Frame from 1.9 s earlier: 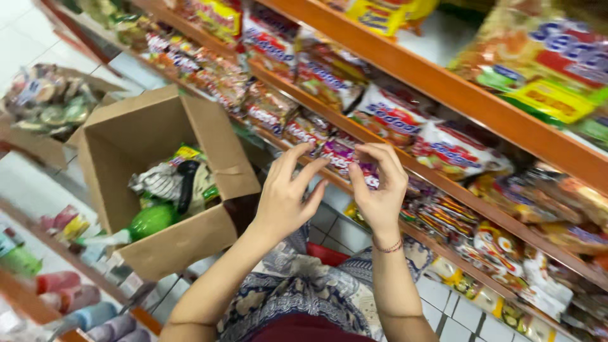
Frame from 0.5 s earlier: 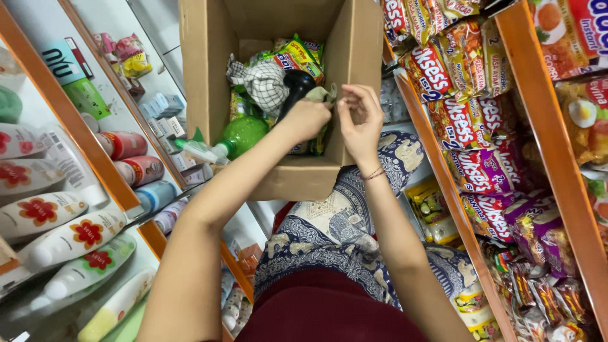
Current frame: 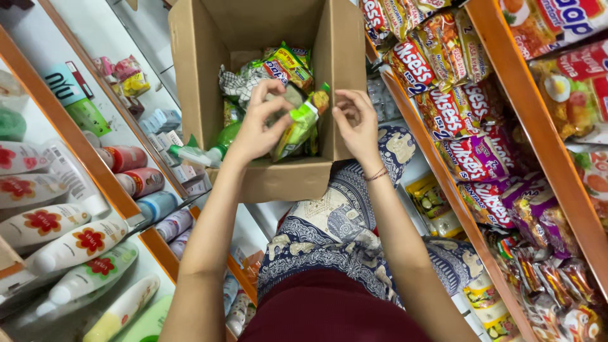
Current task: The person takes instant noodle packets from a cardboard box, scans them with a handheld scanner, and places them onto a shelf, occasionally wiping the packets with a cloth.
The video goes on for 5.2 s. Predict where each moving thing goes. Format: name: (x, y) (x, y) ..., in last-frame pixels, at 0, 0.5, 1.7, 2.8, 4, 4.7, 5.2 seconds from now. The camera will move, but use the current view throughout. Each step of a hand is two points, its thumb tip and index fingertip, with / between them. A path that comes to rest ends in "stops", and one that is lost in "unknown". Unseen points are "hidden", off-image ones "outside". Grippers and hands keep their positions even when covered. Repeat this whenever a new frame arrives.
green Mie Sedaap noodle packet: (300, 124) (346, 114) (539, 305) outside outside outside outside
left hand: (291, 119)/(289, 111) (299, 88)/(308, 72) (582, 309)/outside outside outside outside outside
right hand: (335, 110)/(337, 94) (339, 142)/(349, 122) (493, 301)/(548, 261) outside outside outside outside

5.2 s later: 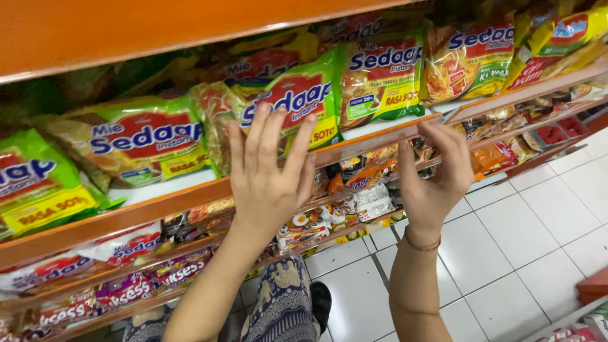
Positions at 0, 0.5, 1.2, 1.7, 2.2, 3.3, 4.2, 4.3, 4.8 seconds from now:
left hand: (308, 152)/(311, 120) (212, 289)/(205, 267) outside outside outside outside outside outside outside
right hand: (404, 141)/(424, 126) (269, 264)/(266, 247) outside outside outside outside outside outside outside

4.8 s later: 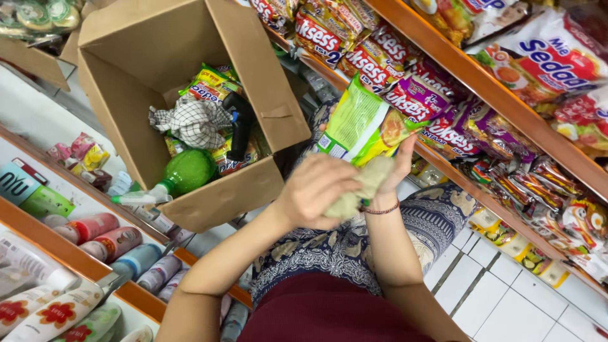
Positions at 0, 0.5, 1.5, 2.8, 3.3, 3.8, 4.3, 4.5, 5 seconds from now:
green Mie Sedaap noodle packet: (367, 128) (374, 130) (356, 134) (348, 114) (337, 119) (343, 101) (339, 94) (329, 93) (319, 100)
pale olive cloth: (361, 186) (361, 174) (305, 163) (388, 135) (369, 158) (349, 159) (225, 134) (231, 143) (231, 143)
left hand: (346, 202)/(359, 174) (351, 204)/(369, 182) (325, 176)/(305, 132) (378, 168)/(388, 130) (365, 179)/(378, 144) (339, 179)/(354, 164) (243, 130)/(235, 112) (241, 124)/(243, 106) (206, 107)/(202, 99)
right hand: (418, 133)/(358, 99) (421, 149)/(376, 96) (404, 123)/(407, 111) (400, 141)/(366, 119) (382, 129)/(361, 107) (404, 102)/(371, 80) (396, 78)/(364, 54) (383, 76)/(349, 56) (369, 77)/(346, 56)

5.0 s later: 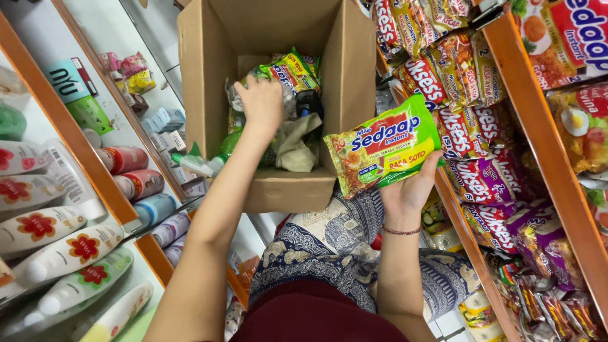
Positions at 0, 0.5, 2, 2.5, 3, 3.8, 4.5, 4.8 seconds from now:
green Mie Sedaap noodle packet: (385, 146) (384, 114) (399, 166) (413, 171) (370, 146) (406, 154) (394, 151) (390, 153)
white checkered cloth: (255, 95) (396, 163) (330, 161) (352, 183) (385, 208) (291, 120) (258, 91) (258, 91)
left hand: (270, 97)/(270, 88) (355, 187)/(376, 138) (301, 163)/(328, 141) (334, 204)/(337, 182) (345, 233)/(373, 206) (301, 158)/(293, 129) (318, 107)/(303, 84) (318, 110)/(298, 83)
right hand: (444, 150)/(431, 119) (410, 156)/(391, 131) (449, 185)/(443, 153) (435, 165)/(416, 142) (406, 191)/(387, 166) (471, 168)/(443, 135) (416, 162)/(408, 137) (412, 162)/(402, 139)

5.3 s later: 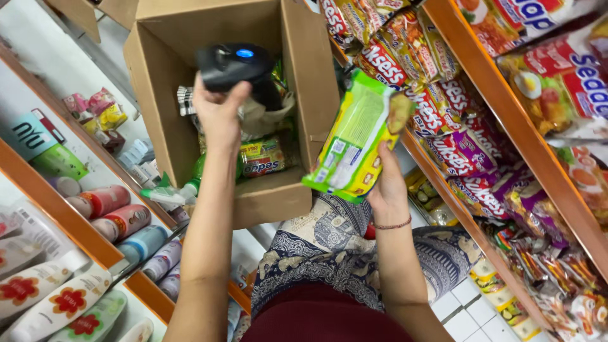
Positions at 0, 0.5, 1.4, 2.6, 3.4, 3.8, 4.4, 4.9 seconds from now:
green Mie Sedaap noodle packet: (361, 136) (360, 142) (357, 145) (456, 188) (500, 230) (504, 245) outside outside
black handheld barcode scanner: (237, 71) (235, 80) (275, 153) (397, 274) (435, 284) (410, 217) (510, 278) outside
left hand: (247, 82)/(222, 61) (238, 77)/(247, 65) (323, 173)/(301, 147) (386, 297)/(404, 268) (422, 326)/(463, 242) (399, 257)/(432, 198) (497, 328)/(546, 233) outside
right hand: (383, 142)/(367, 132) (369, 174)/(372, 138) (347, 203)/(364, 169) (452, 222)/(464, 204) (503, 304)/(476, 226) (499, 286)/(573, 271) (575, 319)/outside outside

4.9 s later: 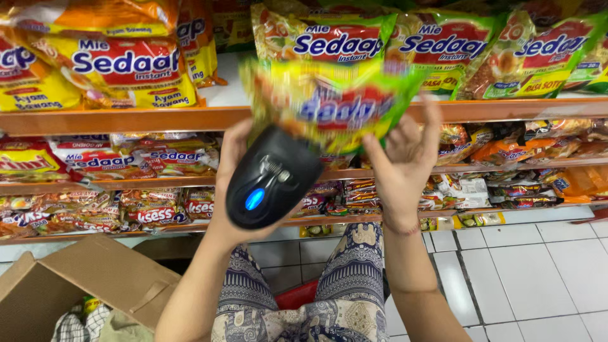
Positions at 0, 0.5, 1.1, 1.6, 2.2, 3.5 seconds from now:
green Mie Sedaap noodle packet: (333, 105) (343, 48) (346, 38) (343, 21) (341, 19) (334, 10)
black handheld barcode scanner: (272, 178) (298, 125) (297, 119) (246, 101) (316, 104) (277, 133)
left hand: (304, 201)/(264, 127) (309, 150)/(297, 99) (316, 135)/(301, 91) (294, 124)/(285, 104) (333, 120)/(315, 79) (300, 147)/(268, 98)
right hand: (366, 143)/(416, 103) (356, 95)/(390, 60) (362, 86)/(392, 49) (374, 76)/(398, 56) (372, 61)/(374, 46) (334, 87)/(341, 58)

